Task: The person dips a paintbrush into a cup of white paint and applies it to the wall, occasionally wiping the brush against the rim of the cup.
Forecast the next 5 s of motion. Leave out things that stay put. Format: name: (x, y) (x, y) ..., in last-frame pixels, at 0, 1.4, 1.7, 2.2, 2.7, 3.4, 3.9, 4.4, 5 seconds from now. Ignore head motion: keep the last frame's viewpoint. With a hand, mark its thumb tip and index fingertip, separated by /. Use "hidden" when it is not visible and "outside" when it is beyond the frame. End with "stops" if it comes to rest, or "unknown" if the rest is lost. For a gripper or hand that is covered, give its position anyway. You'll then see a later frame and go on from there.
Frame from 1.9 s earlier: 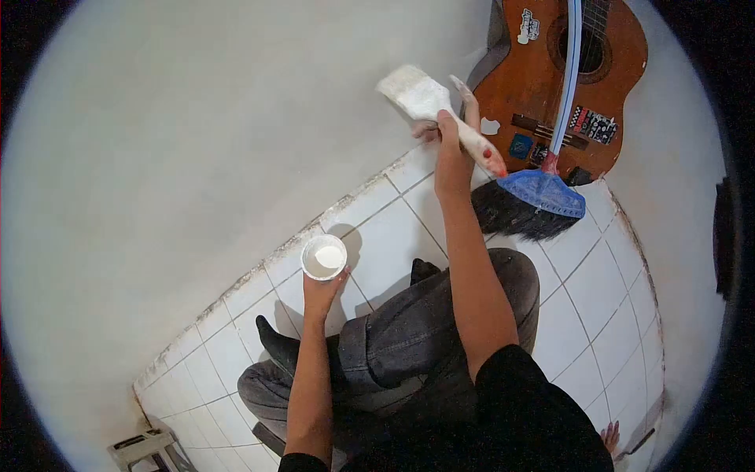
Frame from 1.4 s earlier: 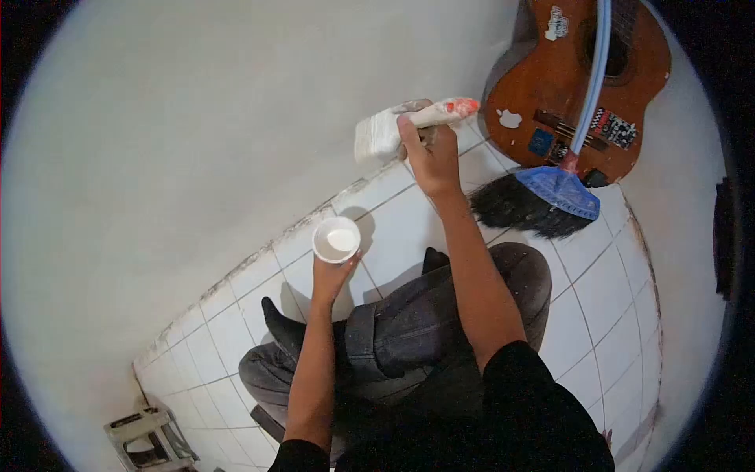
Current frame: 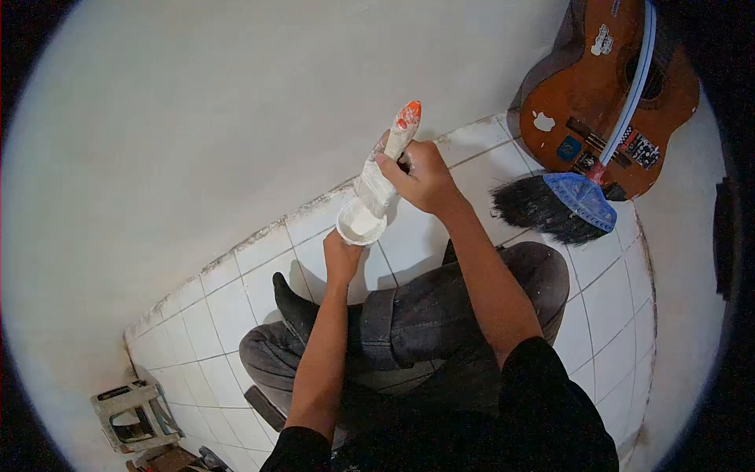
paint-covered brush with orange handle tip: (388, 158) (398, 148) (397, 149) (402, 145) (384, 160) (388, 160) (378, 165) (374, 175) (365, 184)
white cup of paint: (361, 222) (340, 221) (342, 218) (352, 214) (336, 218) (346, 222) (328, 220) stops
left hand: (368, 234)/(360, 221) (364, 227)/(341, 210) (366, 232)/(344, 210) (369, 231)/(346, 208) (351, 226)/(325, 212) (363, 235)/(333, 224) (343, 232)/(314, 221) (351, 232)/(332, 222) (353, 233)/(335, 219)
right hand: (376, 160)/(386, 164) (391, 140)/(391, 139) (388, 141)/(389, 141) (396, 136)/(396, 138) (372, 155)/(378, 161) (380, 151)/(385, 155) (368, 163)/(373, 168) (366, 177)/(373, 175) (362, 182)/(367, 178)

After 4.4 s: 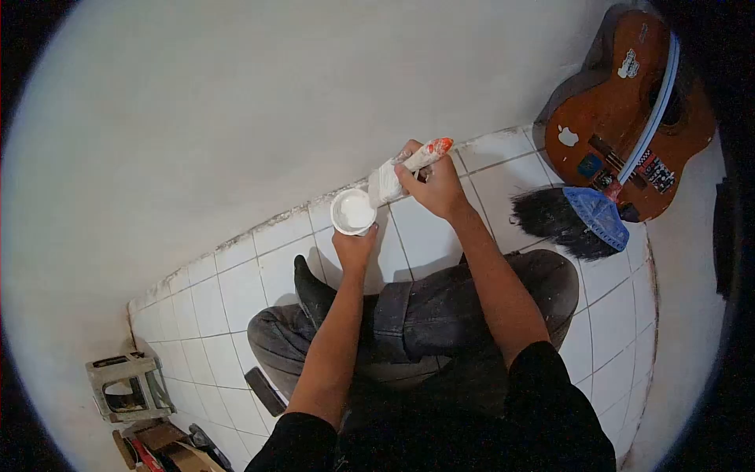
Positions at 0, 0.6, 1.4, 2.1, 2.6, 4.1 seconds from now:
paint-covered brush with orange handle tip: (406, 169) (396, 177) (386, 179) (377, 182) (408, 162) (587, 87)
right hand: (398, 170)/(405, 169) (393, 174)/(398, 171) (381, 187)/(392, 186) (368, 194)/(379, 176) (417, 142)/(412, 158) (609, 103)/(597, 91)

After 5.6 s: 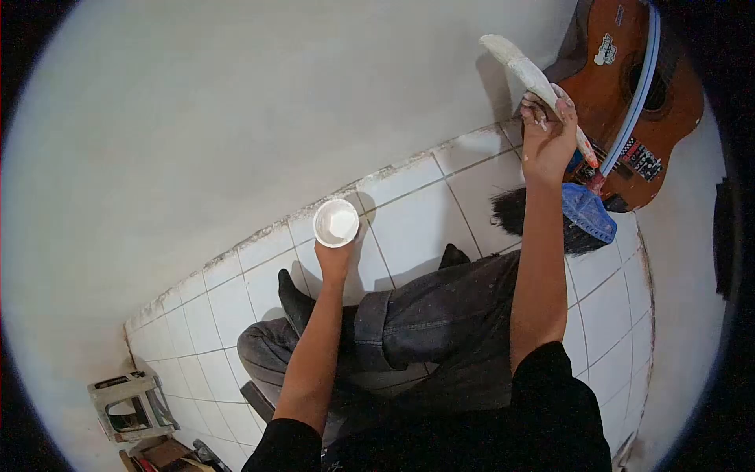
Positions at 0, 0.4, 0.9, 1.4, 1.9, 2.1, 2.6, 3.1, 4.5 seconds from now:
paint-covered brush with orange handle tip: (540, 88) (541, 89) (541, 90) (542, 90) (542, 90) (541, 91) (535, 85) (517, 82) (465, 122)
left hand: (359, 229)/(336, 213) (352, 229)/(334, 215) (355, 229)/(333, 213) (348, 230)/(331, 214) (348, 229)/(331, 214) (356, 226)/(333, 213) (356, 224)/(334, 213) (359, 224)/(335, 214) (312, 237)/(308, 222)
right hand: (561, 100)/(551, 87) (560, 100)/(551, 88) (559, 100)/(550, 87) (559, 101)/(551, 89) (561, 101)/(553, 89) (560, 101)/(552, 89) (550, 94)/(549, 83) (521, 85)/(523, 80) (460, 110)/(466, 120)

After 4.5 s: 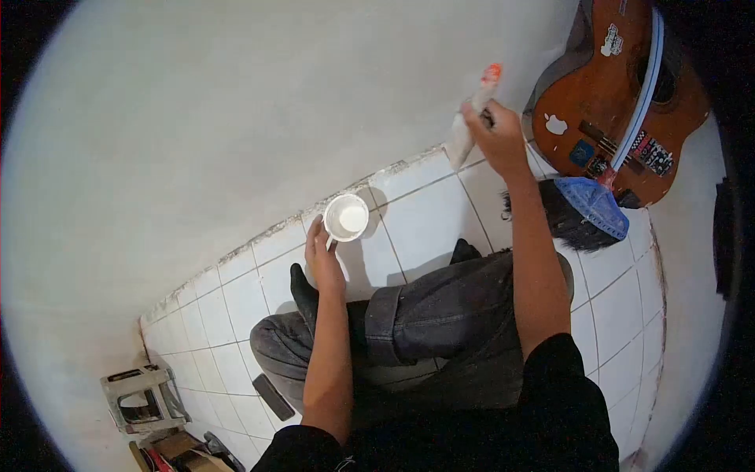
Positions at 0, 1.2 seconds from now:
paint-covered brush with orange handle tip: (472, 116) (407, 155)
left hand: (324, 232)/(320, 217) (337, 229)/(340, 221)
right hand: (467, 104)/(473, 115) (395, 160)/(406, 164)

